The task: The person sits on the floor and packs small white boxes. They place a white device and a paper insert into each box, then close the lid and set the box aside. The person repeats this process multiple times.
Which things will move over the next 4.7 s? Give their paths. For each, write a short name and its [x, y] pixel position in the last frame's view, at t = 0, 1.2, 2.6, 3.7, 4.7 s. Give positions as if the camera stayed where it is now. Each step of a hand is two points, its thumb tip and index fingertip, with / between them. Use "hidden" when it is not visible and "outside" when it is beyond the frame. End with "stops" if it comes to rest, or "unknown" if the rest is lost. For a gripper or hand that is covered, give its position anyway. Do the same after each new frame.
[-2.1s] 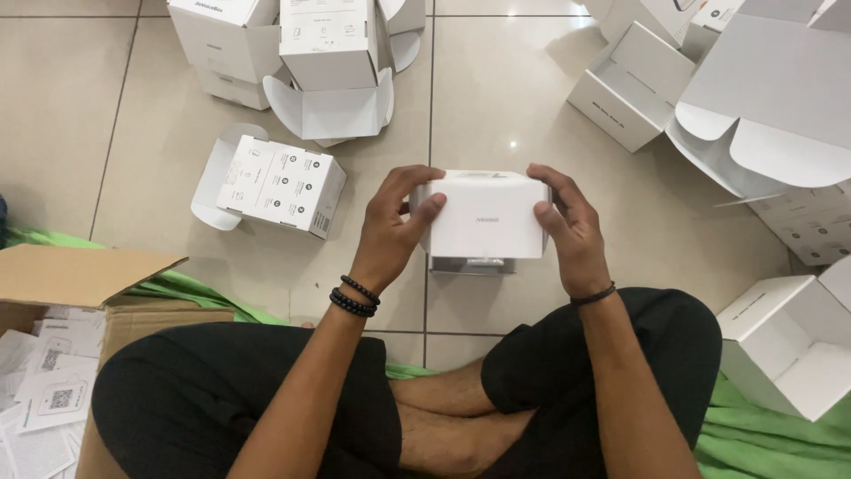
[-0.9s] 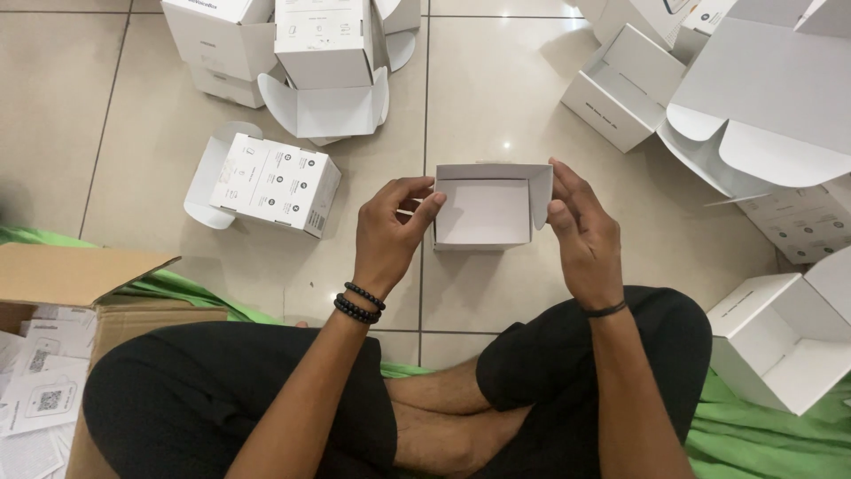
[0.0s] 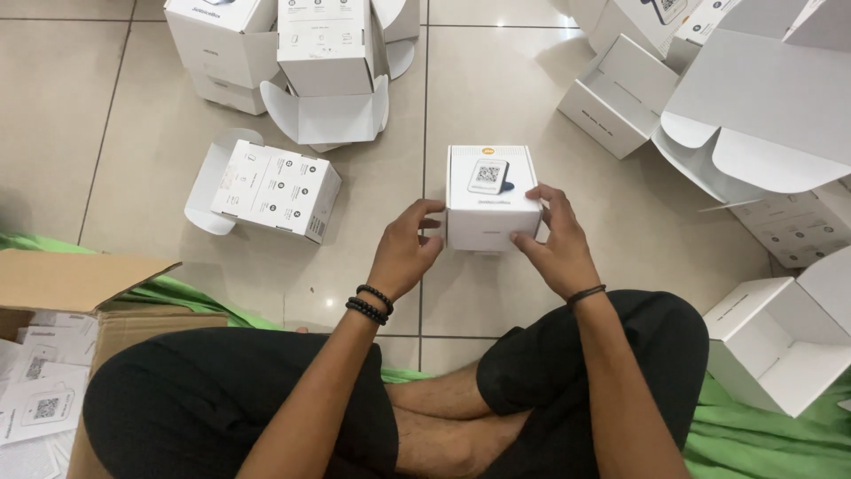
white JioVoiceBox carton: [617, 98] [617, 98] [507, 232] [490, 244] [490, 244]
left hand: [441, 237]/[440, 204] [431, 282]/[415, 218] [557, 260]/[528, 236] outside outside
right hand: [514, 237]/[532, 195] [482, 200]/[488, 161] [571, 164]/[576, 152] outside outside

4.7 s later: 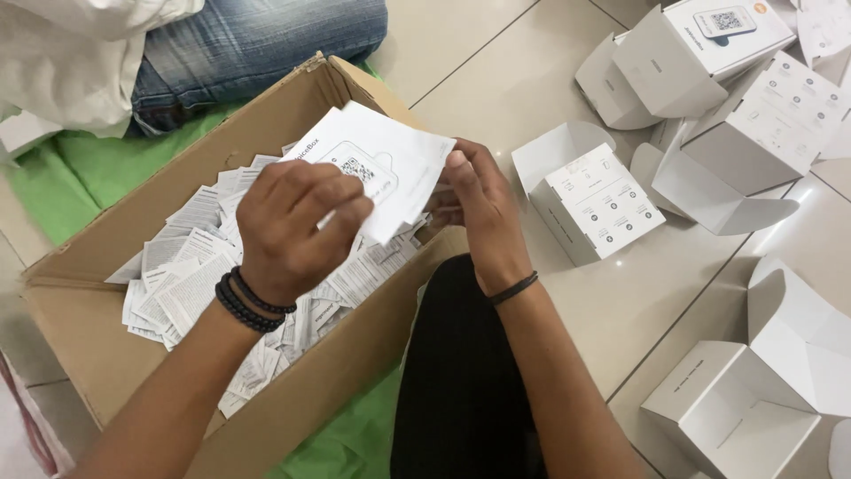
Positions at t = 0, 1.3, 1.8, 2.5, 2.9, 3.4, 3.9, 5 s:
bunch of Jio paper leaflets: [372, 166] [468, 145] [497, 147] [605, 222] [767, 322] [723, 405] [716, 415] [716, 415]
small folded paper slip: hidden hidden hidden [544, 197] [732, 310] hidden hidden hidden
left hand: [359, 198]/[359, 196] [326, 141]/[331, 132] [371, 167]/[366, 155] [540, 190]/[544, 177] [755, 314]/[747, 306] [697, 368]/[698, 344] outside outside
right hand: [450, 161]/[440, 148] [472, 163]/[470, 151] [510, 167]/[512, 142] [616, 236]/[616, 218] [765, 329]/[770, 307] [720, 411]/[759, 406] outside outside

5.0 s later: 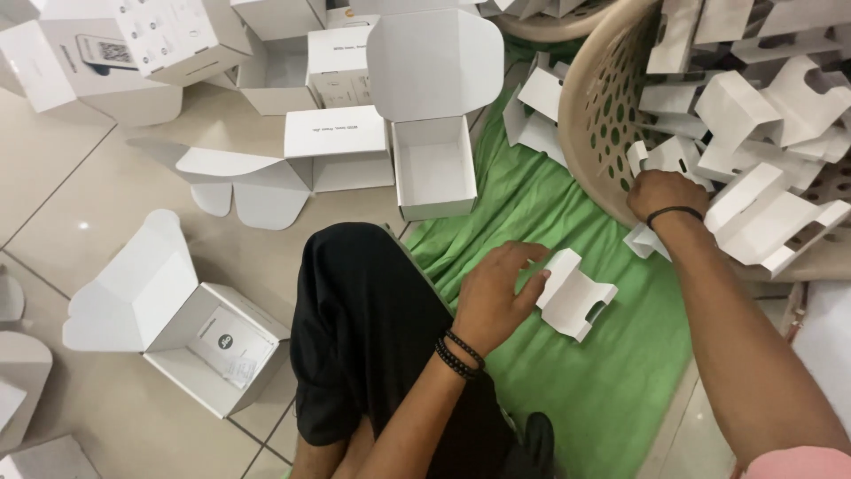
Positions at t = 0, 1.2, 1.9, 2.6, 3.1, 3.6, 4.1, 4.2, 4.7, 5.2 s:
white cardboard insert with slot: [672, 165] [198, 330] [227, 320] stops
white cardboard insert with round hole: [540, 104] [540, 104] [540, 104] [540, 104] [540, 106] [544, 94] [525, 89] [519, 89] [472, 210] [214, 370]
left hand: [546, 276]/[544, 254] [193, 393]/[164, 390] [362, 299]/[340, 270] [405, 269]/[375, 232] [367, 288]/[337, 256] [364, 291]/[335, 257] [365, 295]/[334, 262] [368, 295]/[336, 261] [350, 303]/[303, 260] [228, 413]/[116, 340]
right hand: [641, 191]/[640, 191] [218, 344]/[200, 350] [437, 161]/[433, 145] [503, 143]/[526, 109] [498, 163]/[497, 143] [520, 141]/[509, 126] [519, 129]/[508, 116] [521, 129]/[515, 117] [486, 148]/[478, 132] [189, 316]/[165, 296]

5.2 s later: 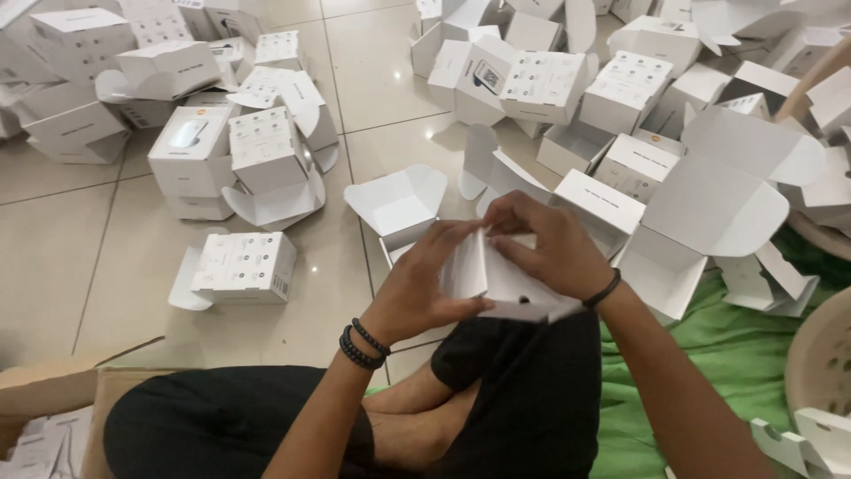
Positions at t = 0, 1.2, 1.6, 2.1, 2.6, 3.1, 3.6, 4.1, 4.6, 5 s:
white JioVoiceBox carton: [403, 233] [403, 233] [403, 233] [408, 291] [406, 291] [390, 312] [377, 320] [382, 318] [395, 312] [391, 300]
white cardboard insert with round hole: [505, 277] [413, 306] [400, 300] [389, 301] [381, 308] [378, 330] [354, 340] [348, 347] [330, 357] [330, 357]
left hand: [489, 308]/[476, 220] [410, 307]/[383, 269] [405, 312]/[378, 263] [399, 323]/[372, 269] [398, 330]/[373, 282] [411, 339]/[387, 286] [403, 348]/[389, 297] [396, 321]/[388, 294] [364, 277]/[329, 258] [336, 258]/[345, 252]
right hand: [496, 240]/[494, 219] [438, 278]/[452, 252] [430, 282]/[449, 246] [432, 289]/[439, 253] [433, 297]/[432, 259] [418, 319]/[411, 275] [418, 344]/[410, 294] [423, 339]/[429, 311] [417, 285]/[441, 262] [398, 239]/[406, 231]

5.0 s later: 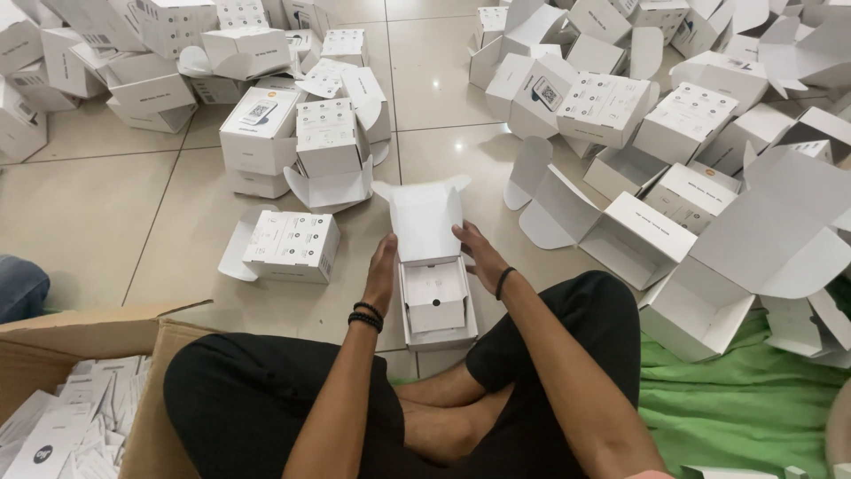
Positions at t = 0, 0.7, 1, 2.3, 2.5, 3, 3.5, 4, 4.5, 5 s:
white JioVoiceBox carton: [435, 286] [444, 278] [444, 284] [450, 297] [451, 298] [449, 300] [451, 281] [451, 281] [457, 272] [457, 289]
left hand: [392, 237]/[395, 234] [371, 243]/[406, 244] [376, 255]/[400, 258] [404, 259]/[412, 256] [407, 261]/[413, 257] [415, 276]/[419, 259] [423, 291]/[425, 273] [426, 301]/[429, 279] [423, 263]/[416, 247] [421, 277]/[415, 255]
right hand: [454, 227]/[457, 222] [487, 250]/[483, 229] [475, 285]/[479, 261] [480, 300]/[487, 294] [481, 304]/[489, 298] [543, 281]/[543, 263] [472, 299]/[475, 273] [476, 311]/[470, 273] [484, 283]/[502, 243] [489, 286]/[502, 245]

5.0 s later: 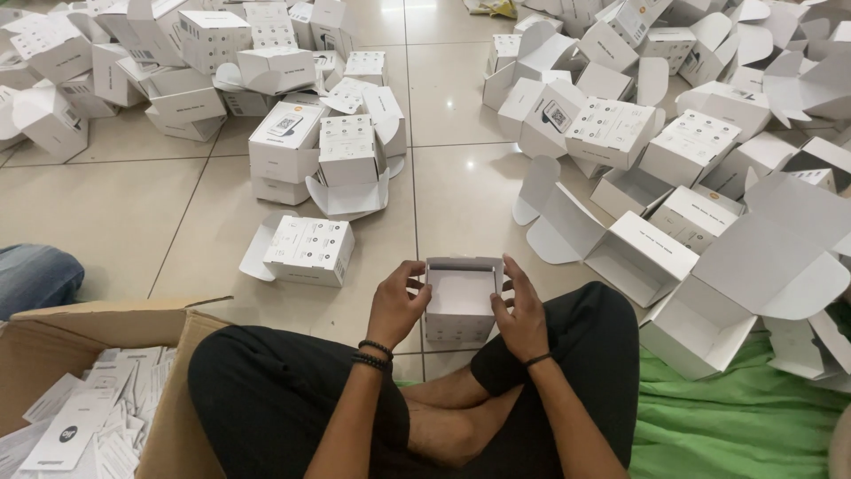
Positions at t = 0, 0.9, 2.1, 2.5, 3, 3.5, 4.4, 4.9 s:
white JioVoiceBox carton: [463, 298] [462, 279] [443, 130] hidden hidden hidden hidden outside
white JioVoiceBox carton: [634, 258] [634, 258] [634, 258] [634, 258] [640, 247] [592, 226] [470, 274] [468, 277]
left hand: [428, 285]/[423, 264] [434, 310]/[426, 283] [416, 280]/[399, 243] [415, 282]/[399, 247] [517, 255]/[505, 238] [521, 255]/[499, 244] [459, 282]/[432, 276] [437, 265]/[410, 248]
right hand: [493, 294]/[506, 256] [482, 316]/[484, 285] [455, 200]/[450, 161] [452, 221]/[458, 195] [557, 225]/[566, 210] [550, 202]/[564, 179] [498, 235]/[511, 227] [491, 247]/[513, 220]

